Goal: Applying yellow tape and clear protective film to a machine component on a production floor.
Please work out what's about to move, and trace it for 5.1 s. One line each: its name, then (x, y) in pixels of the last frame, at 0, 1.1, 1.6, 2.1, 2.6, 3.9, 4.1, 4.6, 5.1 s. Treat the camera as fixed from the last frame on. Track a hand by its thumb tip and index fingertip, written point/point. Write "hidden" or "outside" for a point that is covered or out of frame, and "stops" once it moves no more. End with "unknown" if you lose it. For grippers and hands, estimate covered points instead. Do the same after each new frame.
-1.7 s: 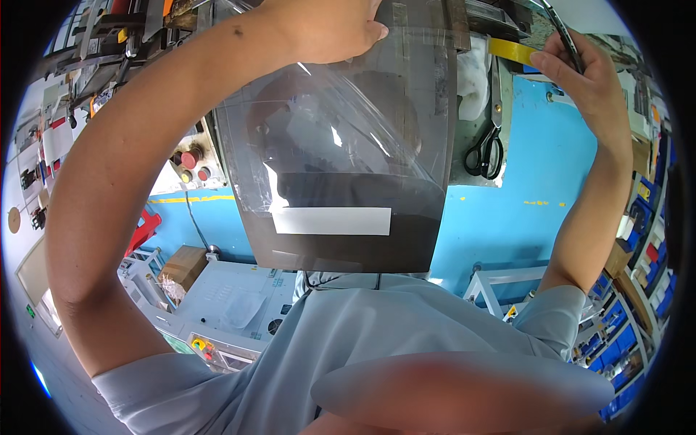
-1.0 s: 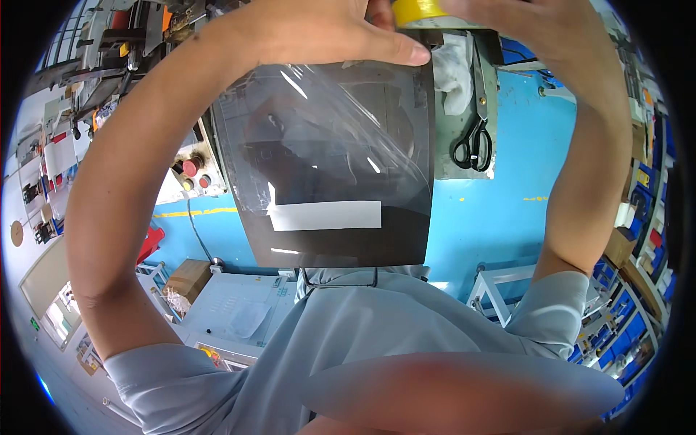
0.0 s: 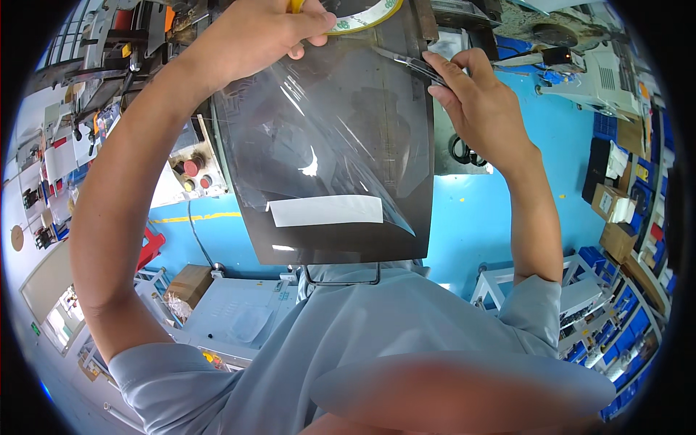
yellow tape roll: (350, 11) (345, 11) (351, 6) (388, 21) (439, 77) (448, 97) (448, 106) (453, 143) (451, 134)
black utility knife: (415, 66) (404, 57) (417, 53) (483, 16) (516, 81) (431, 177) (439, 182) (522, 146) (496, 141)
clear protective film sheet: (304, 147) (304, 146) (299, 144) (298, 148) (305, 227) (278, 187) (281, 185) (278, 189) (283, 177)
left hand: (333, 18)/(319, 32) (330, 17)/(314, 36) (335, 12)/(316, 32) (362, 24)/(335, 27) (309, 163)/(312, 144) (386, 134)/(385, 138) (384, 145)/(381, 144) (317, 140)/(299, 136) (317, 128)/(295, 124)
right hand: (437, 89)/(432, 61) (428, 82)/(423, 57) (440, 77)/(438, 53) (423, 30)/outside (468, 100)/(466, 96) (441, 132)/(463, 130) (451, 141)/(472, 136) (477, 164)/(479, 144) (468, 159)/(468, 126)

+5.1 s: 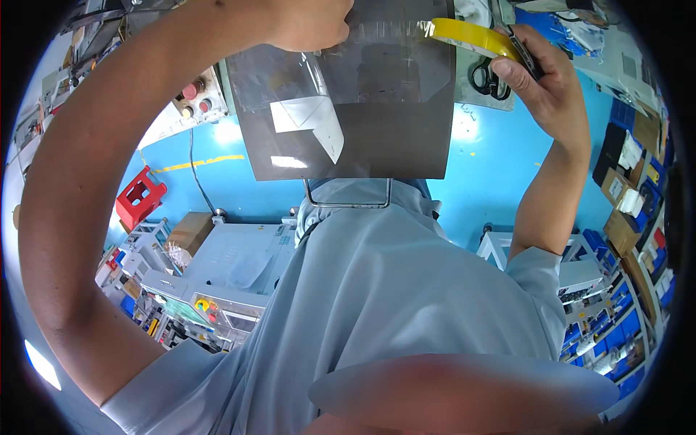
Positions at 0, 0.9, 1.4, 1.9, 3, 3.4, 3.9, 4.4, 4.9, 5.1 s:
black utility knife: (523, 53) (519, 29) (515, 33) (518, 36) (520, 35) (523, 32) (535, 40) (516, 43) (512, 39) (511, 39)
left hand: (327, 26)/(302, 25) (322, 31)/(318, 26) (323, 27)/(322, 24) (358, 24)/(329, 28) (351, 20)/(317, 21) (338, 22)/(317, 25) stops
right hand: (494, 65)/(492, 38) (489, 50)/(488, 22) (485, 52)/(488, 28) (488, 54)/(490, 34) (490, 53)/(492, 37) (496, 52)/(496, 34) (505, 56)/(506, 37) (480, 59)/(488, 43) (474, 54)/(485, 40) (474, 56)/(485, 40)

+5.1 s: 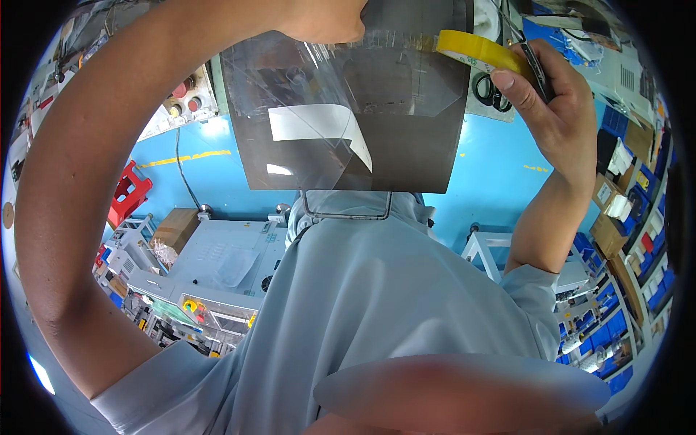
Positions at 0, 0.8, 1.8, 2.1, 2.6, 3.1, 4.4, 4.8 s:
yellow tape roll: (483, 55) (480, 54) (487, 55) (486, 54) (463, 33) (462, 14) outside outside
black utility knife: (533, 63) (528, 61) (534, 60) (532, 60) (525, 41) (463, 103) (392, 100) (414, 87)
clear protective film sheet: (294, 76) (290, 79) (302, 77) (309, 75) (310, 73) (298, 70) (280, 59) (261, 64)
left hand: (346, 21)/(322, 20) (349, 28)/(321, 10) (375, 30)/(338, 14) (393, 31)/(358, 12) (452, 41)/(426, 25) (427, 13)/(388, 20) outside outside
right hand: (495, 76)/(504, 58) (491, 77)/(506, 63) (499, 73)/(511, 59) (496, 74)/(509, 60) (493, 53)/(492, 29) (472, 126)/(477, 98) (438, 78)/(443, 84) (442, 72)/(432, 73)

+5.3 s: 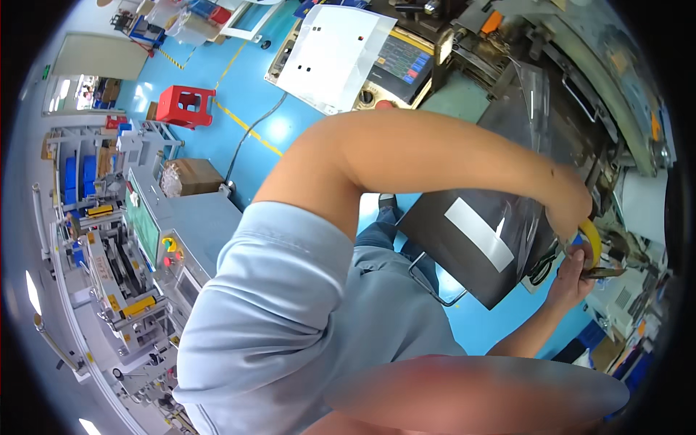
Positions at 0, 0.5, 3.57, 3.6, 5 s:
yellow tape roll: (585, 244) (603, 273) hidden hidden hidden
black utility knife: (600, 273) (575, 286) (374, 142) (374, 140) (401, 192)
clear protective film sheet: (517, 136) (528, 157) (530, 165) stops
left hand: (560, 233)/(560, 223) (559, 253)/(557, 242) (382, 123)/(380, 136) (381, 121)/(380, 135) (385, 154)/(380, 165)
right hand: (581, 254)/(585, 244) (598, 289)/(593, 281) (355, 140)/(369, 132) (352, 139)/(366, 131) (385, 172)/(391, 167)

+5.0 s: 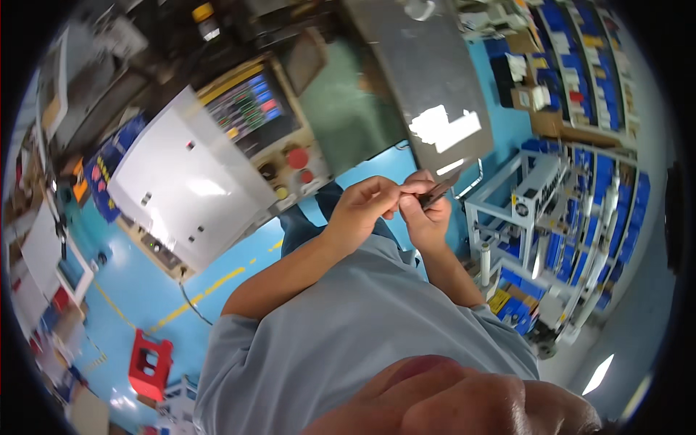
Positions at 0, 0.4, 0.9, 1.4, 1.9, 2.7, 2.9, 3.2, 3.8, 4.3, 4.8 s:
black utility knife: (437, 192) (502, 176) (536, 103) (559, 115) (524, 75) (499, 65) (499, 72) (500, 75) (502, 65) (500, 63) (496, 62)
clear protective film sheet: (419, 54) (419, 54) (419, 54) (419, 54) (419, 54) (427, 60) (417, 61) (436, 64) (441, 62) (428, 61) (431, 61)
left hand: (395, 191)/(398, 199) (451, 183)/(443, 187) (451, 136)/(445, 139) unknown
right hand: (404, 197)/(405, 190) (475, 172)/(481, 171) (522, 98)/(519, 101) (551, 96)/(544, 102) (513, 70)/(510, 70) (487, 69)/(481, 66) (486, 75)/(482, 72) (488, 77)/(483, 74) (489, 67)/(483, 62) stops

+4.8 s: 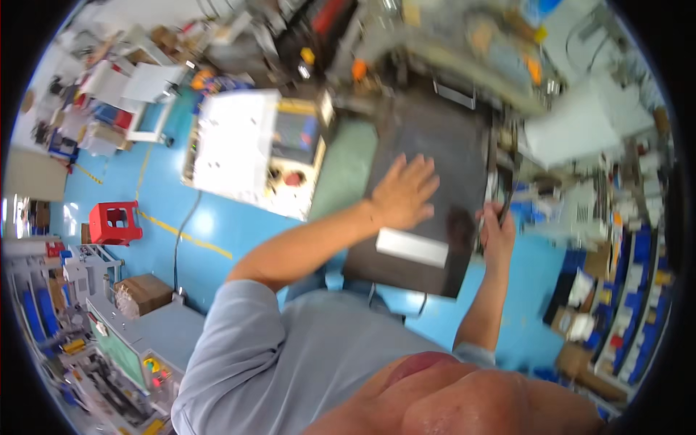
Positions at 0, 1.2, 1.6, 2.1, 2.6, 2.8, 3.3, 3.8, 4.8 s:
black utility knife: (503, 211) (422, 230) (394, 243) (355, 240) (357, 250) (352, 249) (314, 231) (310, 227) (311, 222)
left hand: (430, 211)/(436, 179) (216, 127)/(224, 127) (218, 173)/(223, 180) (293, 228)/(290, 218) (298, 224)/(298, 225) (289, 222)/(291, 224) (279, 248)/(277, 244) (276, 244)/(278, 239) (285, 230)/(296, 227)
right hand: (489, 208)/(487, 203) (399, 232)/(403, 220) (374, 246)/(377, 232) (337, 247)/(339, 235) (337, 258)/(340, 246) (331, 258)/(335, 248) (296, 237)/(305, 231) (294, 231)/(301, 223) (297, 228)/(299, 230)

